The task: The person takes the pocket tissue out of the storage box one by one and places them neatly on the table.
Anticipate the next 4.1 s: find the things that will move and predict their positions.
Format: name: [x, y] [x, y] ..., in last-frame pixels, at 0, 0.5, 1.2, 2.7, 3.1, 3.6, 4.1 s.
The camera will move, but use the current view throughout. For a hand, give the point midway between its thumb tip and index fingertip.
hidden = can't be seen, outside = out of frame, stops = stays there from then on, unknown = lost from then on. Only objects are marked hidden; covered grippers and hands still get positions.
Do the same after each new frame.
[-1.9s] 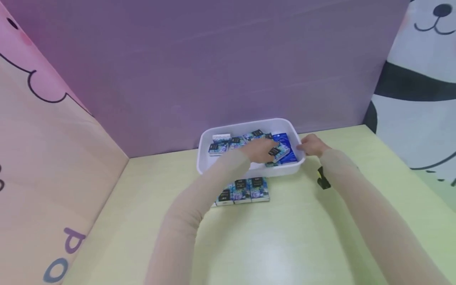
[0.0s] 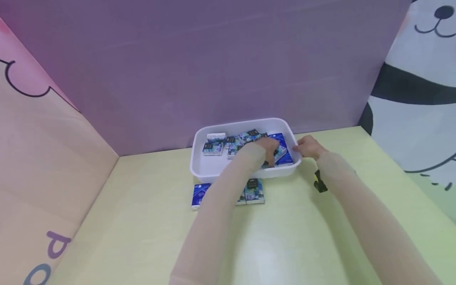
blue floral pocket tissue pack: [279, 153] [279, 150] [275, 160] [284, 201] [278, 194] [275, 190] [273, 188]
left hand: [275, 161] [274, 158] [270, 172] [280, 201] [275, 201] [272, 196] [272, 192]

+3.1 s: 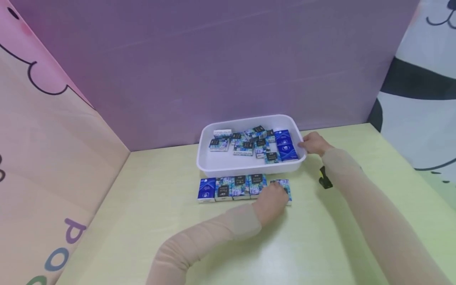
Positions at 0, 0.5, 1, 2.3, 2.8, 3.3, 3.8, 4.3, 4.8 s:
blue floral pocket tissue pack: [282, 190] [279, 186] [277, 183] stops
left hand: [279, 197] [276, 192] [276, 188] [272, 159] [279, 152] [279, 155] [279, 155] [277, 156] [277, 150]

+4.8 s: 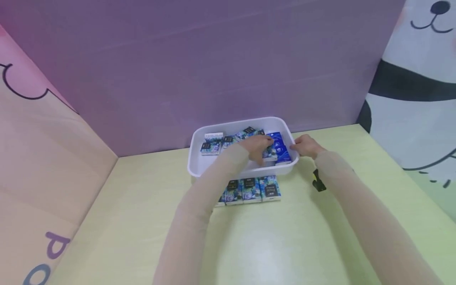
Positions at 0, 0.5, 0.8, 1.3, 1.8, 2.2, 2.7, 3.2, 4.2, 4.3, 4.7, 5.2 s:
blue floral pocket tissue pack: [269, 153] [279, 155] [289, 175] [300, 195] [299, 197] [298, 195] [294, 189] [292, 188] [289, 188] stops
left hand: [270, 153] [279, 156] [289, 172] [298, 191] [297, 192] [298, 194] [292, 190] [292, 188] [279, 159] [275, 153] [279, 158] [283, 158]

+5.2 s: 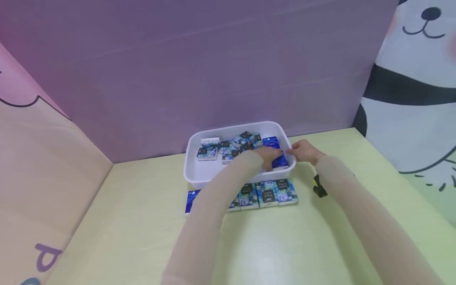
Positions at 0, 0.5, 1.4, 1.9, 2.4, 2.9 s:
dark blue pocket tissue pack: [279, 160] [279, 161] [279, 162] [278, 158] [273, 151] [267, 159]
left hand: [280, 162] [282, 161] [282, 163] [280, 161] [275, 152] [270, 160]

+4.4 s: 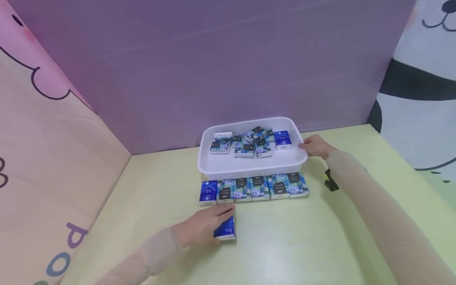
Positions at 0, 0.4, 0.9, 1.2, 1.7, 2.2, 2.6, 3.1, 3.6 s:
dark blue pocket tissue pack: [225, 227] [218, 232] [212, 227] [210, 221] [209, 218] stops
left hand: [229, 226] [220, 231] [214, 230] [212, 225] [211, 221] [211, 219] [211, 219] [222, 213] [254, 164]

